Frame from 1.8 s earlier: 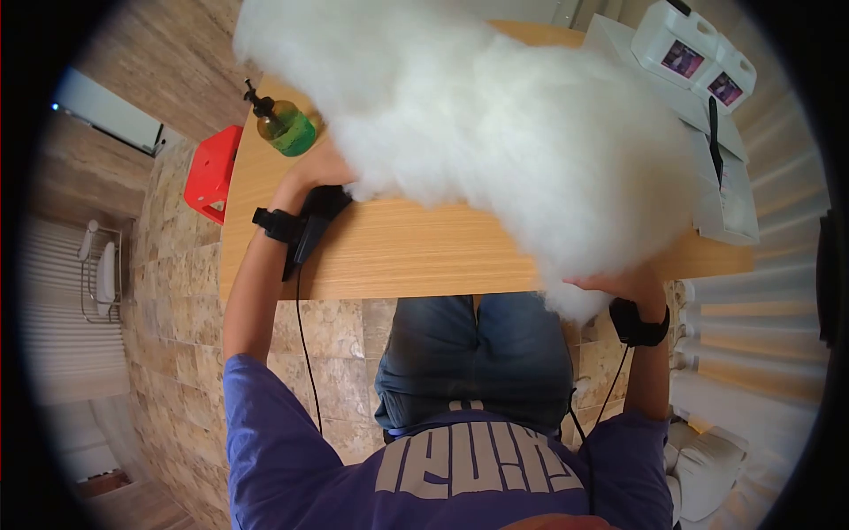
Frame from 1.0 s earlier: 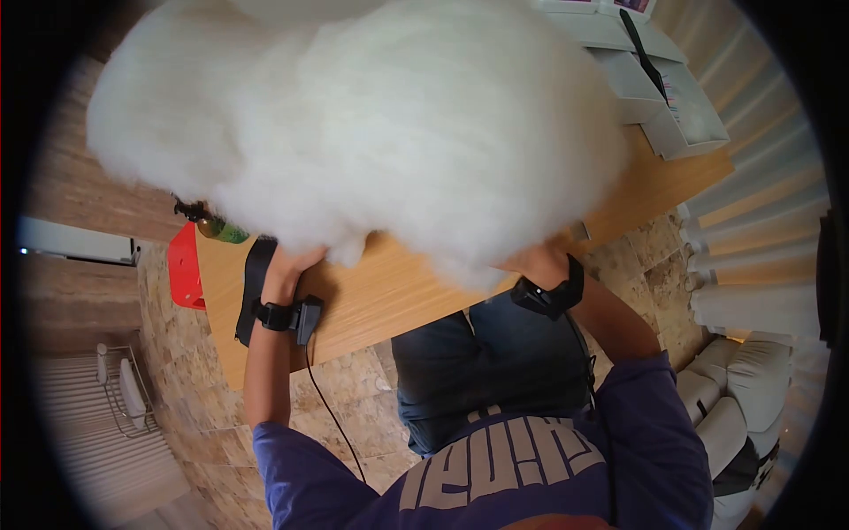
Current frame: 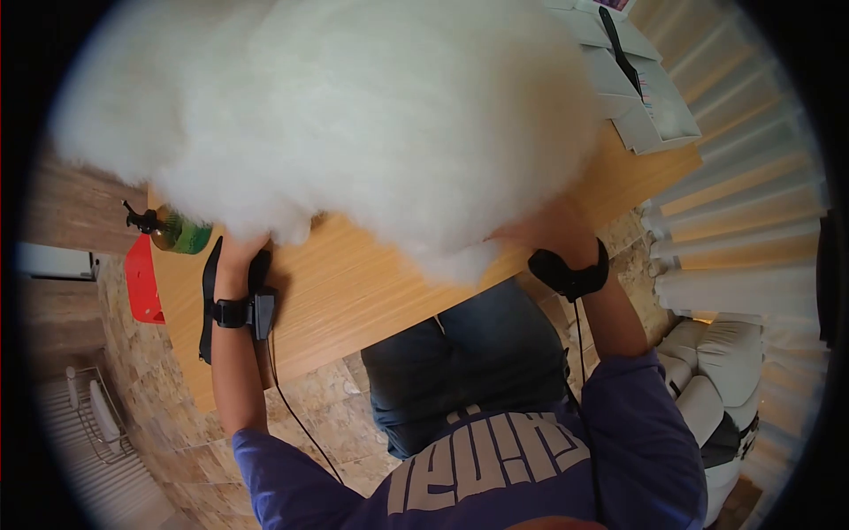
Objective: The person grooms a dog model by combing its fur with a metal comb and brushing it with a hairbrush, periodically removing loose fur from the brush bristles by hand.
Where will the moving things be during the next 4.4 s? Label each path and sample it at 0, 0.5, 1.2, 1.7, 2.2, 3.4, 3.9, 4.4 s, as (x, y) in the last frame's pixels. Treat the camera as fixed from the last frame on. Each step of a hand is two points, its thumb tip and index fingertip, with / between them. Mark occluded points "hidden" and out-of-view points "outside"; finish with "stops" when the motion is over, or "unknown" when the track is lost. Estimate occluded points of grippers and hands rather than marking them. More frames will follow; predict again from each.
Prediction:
metal grooming comb: hidden hidden hidden (656, 195) (556, 249) (533, 190) (519, 196) (570, 199)
fluffy white dog: (352, 113) (372, 112) (372, 106) (377, 116) (375, 128) (344, 123) (366, 119) (374, 125)
left hand: (295, 206)/(297, 194) (283, 208)/(284, 194) (282, 209)/(283, 192) (279, 212)/(282, 203) (272, 218)/(275, 207) (266, 189)/(267, 176) (263, 198)/(263, 183) (270, 192)/(264, 176)
right hand: (467, 247)/(459, 190) (546, 192)/(541, 170) (536, 193)/(532, 171) (653, 161)/(630, 185) (557, 179)/(542, 191) (532, 171)/(527, 196) (511, 170)/(509, 190) (567, 178)/(551, 200)

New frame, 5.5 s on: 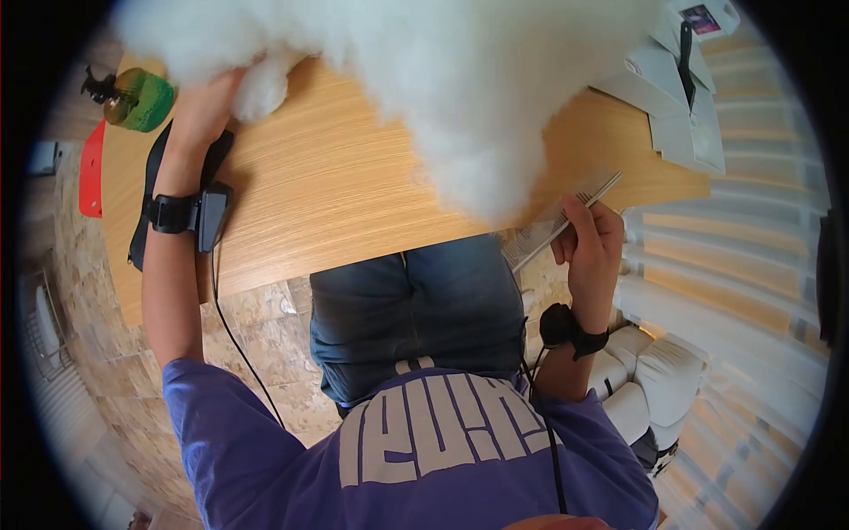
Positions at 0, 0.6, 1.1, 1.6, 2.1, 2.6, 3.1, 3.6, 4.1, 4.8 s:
metal grooming comb: (568, 221) (543, 210) (454, 264) (484, 203) (573, 221) (503, 166) (548, 146) (481, 153) (609, 142) hidden
fluffy white dog: (411, 33) (424, 27) (426, 18) (433, 18) (429, 29) outside outside outside outside (428, 2)
left hand: (228, 84)/(252, 48) (233, 77)/(259, 37) (247, 47)/(248, 22) (255, 41)/(257, 15) (245, 49)/(248, 32) (257, 42)/(262, 22) (274, 67)/(275, 37) (294, 80)/(292, 44) (266, 56)/(263, 31) (303, 85)/(304, 57)
right hand: (570, 196)/(565, 229) (576, 187)/(541, 221) (446, 253)/(438, 278) (492, 160)/(501, 212) (591, 192)/(580, 224) (536, 130)/(504, 150) (574, 118)/(552, 119) (521, 117)/(506, 116) (632, 106)/(600, 93) (527, 149)/(530, 144)

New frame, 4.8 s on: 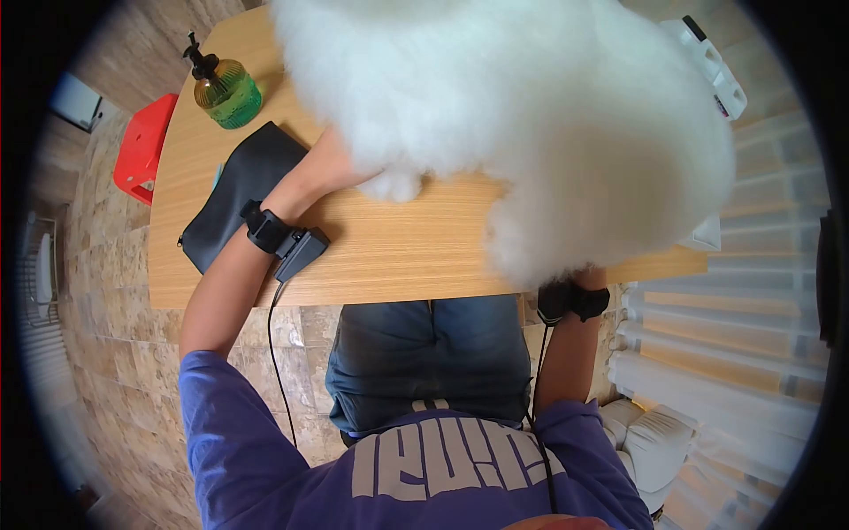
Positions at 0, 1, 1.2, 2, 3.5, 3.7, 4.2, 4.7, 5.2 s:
metal grooming comb: hidden hidden hidden (709, 253) (579, 267) (594, 276) (614, 283) (552, 280) (633, 288)
fluffy white dog: (504, 93) (484, 92) (486, 84) (476, 61) (477, 87) (479, 106) (479, 107) (470, 98) (463, 100)
left hand: (412, 144)/(412, 118) (422, 158)/(429, 137) (411, 149)/(414, 122) (388, 134)/(397, 119) (356, 138)/(373, 121) (362, 135)/(367, 121) (369, 129)/(370, 113) (369, 106)/(370, 90) (365, 106)/(368, 93)
right hand: (555, 227)/(557, 223) (525, 234)/(528, 227) (526, 240)/(529, 233) (740, 238)/(721, 204) (613, 218)/(593, 250) (613, 242)/(600, 274) (646, 242)/(614, 270) (570, 241)/(563, 280) (662, 277)/(634, 310)

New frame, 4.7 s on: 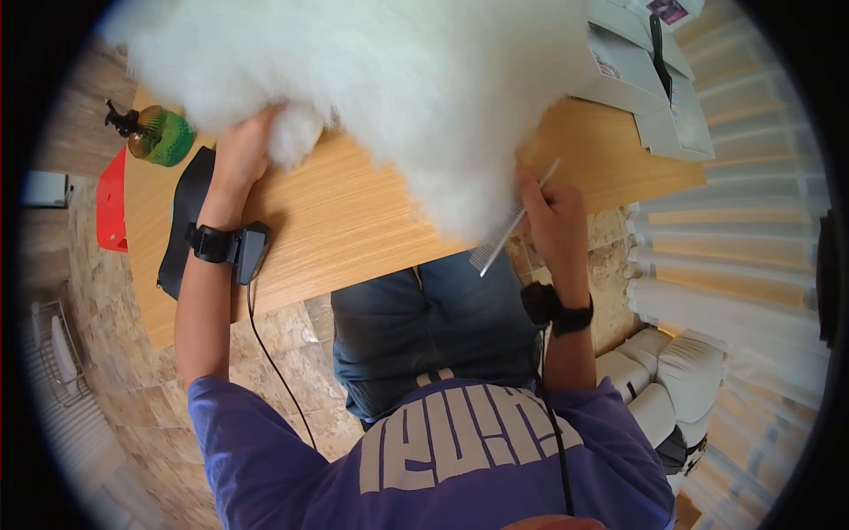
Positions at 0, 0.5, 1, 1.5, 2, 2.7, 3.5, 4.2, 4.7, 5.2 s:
metal grooming comb: (515, 219) (611, 209) (569, 174) (509, 189) (517, 169) (534, 204) (537, 170) (528, 172) stops
fluffy white dog: (378, 56) (374, 59) (372, 40) (361, 22) (368, 34) (408, 54) (416, 26) (396, 22) (405, 27) (395, 24)
left hand: (278, 99)/(277, 84) (276, 100)/(278, 86) (284, 101)/(279, 91) (286, 97)/(279, 78) (285, 97)/(277, 82) (283, 106)/(278, 95) (288, 93)/(288, 67) (286, 91)/(279, 59) (289, 91)/(288, 61) (283, 90)/(277, 57)
right hand: (524, 171)/(529, 216) (644, 190)/(620, 234) (627, 149)/(584, 181) (519, 155)/(523, 184) (559, 120)/(550, 170) (553, 163)/(550, 199) (546, 138)/(535, 156) (541, 146)/(531, 169) stops

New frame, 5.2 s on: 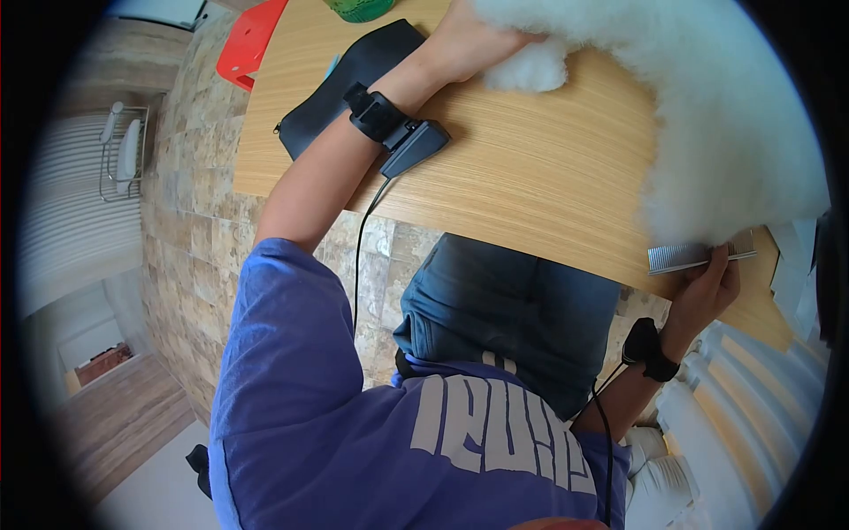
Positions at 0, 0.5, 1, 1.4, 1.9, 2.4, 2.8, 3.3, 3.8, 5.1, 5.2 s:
metal grooming comb: (702, 253) (702, 252) (704, 252) (753, 332) (748, 303) (483, 164) (516, 187) (485, 175) (591, 195) (788, 239) (766, 213)
fluffy white dog: (696, 53) (694, 39) (689, 28) (682, 16) (678, 2) (692, 16) (687, 21) (687, 25) (695, 33) (694, 54) (691, 51)
left hand: (555, 21)/outside (568, 32)/outside (567, 41)/outside (549, 34)/outside (548, 42)/(547, 0) (528, 62)/(522, 20) (532, 53)/outside (528, 51)/(526, 6) (533, 40)/outside (546, 36)/(556, 20) (542, 38)/(553, 22)
right hand: (726, 241)/(707, 248) (727, 239)/(706, 252) (728, 244)/(709, 258) (777, 327)/(758, 327) (792, 276)/(750, 288) (464, 142)/(461, 142) (499, 170)/(496, 190) (469, 162)/(493, 178) (575, 154)/(571, 185) unknown

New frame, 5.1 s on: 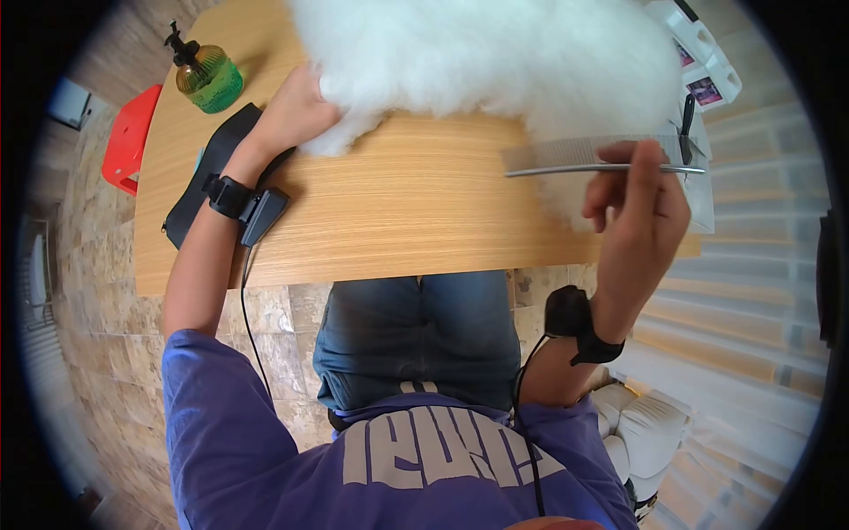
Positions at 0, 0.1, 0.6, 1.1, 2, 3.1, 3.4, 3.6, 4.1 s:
metal grooming comb: (606, 158) (567, 150) (493, 164) (424, 58) (635, 131) (592, 203) (604, 202) (624, 212) (613, 219)
fluffy white dog: (491, 53) (487, 51) (485, 50) (484, 49) (476, 29) (484, 27) (480, 33) stops
right hand: (652, 144)/(609, 160) (616, 134)/(572, 156) (506, 156)/(500, 164) (421, 27)/(423, 61) (685, 116)/(646, 132) (612, 179)/(603, 201) (629, 188)/(619, 208) (643, 201)/(632, 218) (636, 197)/(624, 205)

